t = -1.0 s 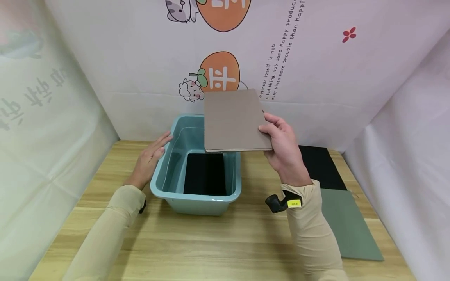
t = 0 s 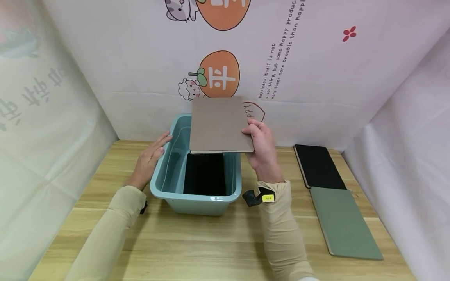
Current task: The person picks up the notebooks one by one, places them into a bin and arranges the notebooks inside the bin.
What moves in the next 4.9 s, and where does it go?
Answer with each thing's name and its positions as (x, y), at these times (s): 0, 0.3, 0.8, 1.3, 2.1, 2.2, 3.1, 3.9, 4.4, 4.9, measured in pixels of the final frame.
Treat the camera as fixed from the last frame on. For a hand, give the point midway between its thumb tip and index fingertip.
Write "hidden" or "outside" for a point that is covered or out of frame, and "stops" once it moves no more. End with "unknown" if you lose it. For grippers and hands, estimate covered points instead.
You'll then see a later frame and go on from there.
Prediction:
taupe notebook: (220, 125) (215, 126) (209, 128) (207, 134) (203, 146) (202, 147) (200, 163) (200, 173) stops
right hand: (249, 124) (244, 125) (238, 127) (235, 131) (224, 134) (223, 135) (214, 148) (210, 144) (213, 141) (219, 143)

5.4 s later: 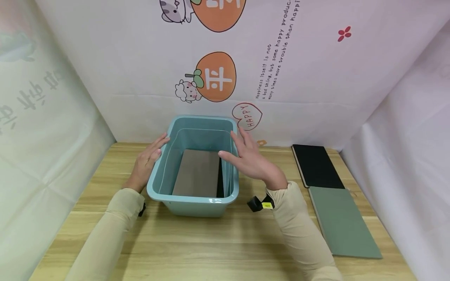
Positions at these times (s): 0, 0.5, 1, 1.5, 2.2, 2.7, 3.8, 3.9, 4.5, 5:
right hand: (231, 141) (238, 142) (245, 143) (254, 145) (266, 149) (277, 152) (296, 164) (299, 165) (313, 174) (321, 182)

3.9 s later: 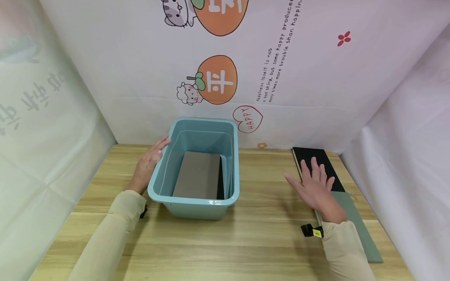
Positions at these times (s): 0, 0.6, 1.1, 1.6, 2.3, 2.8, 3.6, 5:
green notebook: (358, 226) (358, 226) (358, 226) (358, 226) (358, 226) (358, 226) (338, 222) (339, 224)
right hand: (299, 168) (313, 176) (321, 184) (330, 192) (344, 204) (350, 210) (364, 229) (368, 224)

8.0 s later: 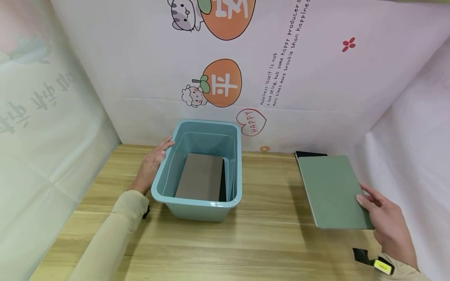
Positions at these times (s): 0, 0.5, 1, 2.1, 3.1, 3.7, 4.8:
green notebook: (334, 191) (331, 179) (325, 170) (306, 159) (297, 150) (290, 145) (274, 134)
right hand: (364, 186) (361, 176) (353, 167) (334, 153) (325, 145) (318, 141) (304, 132)

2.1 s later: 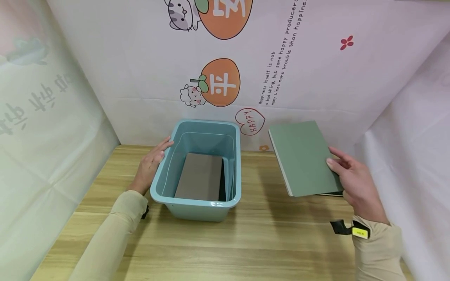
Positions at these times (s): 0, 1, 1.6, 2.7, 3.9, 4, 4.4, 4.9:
green notebook: (304, 158) (296, 149) (288, 144) (273, 134) (256, 134) (255, 133) (249, 131) (240, 130)
right hand: (333, 152) (324, 143) (316, 139) (302, 131) (287, 127) (285, 126) (279, 125) (270, 125)

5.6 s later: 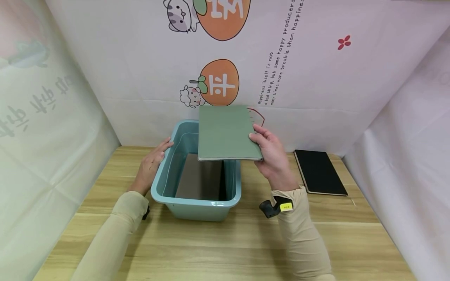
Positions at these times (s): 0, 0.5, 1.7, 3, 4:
green notebook: (228, 133) (222, 134) (206, 142) (204, 150) (197, 169)
right hand: (256, 129) (251, 132) (235, 140) (228, 143) (214, 157)

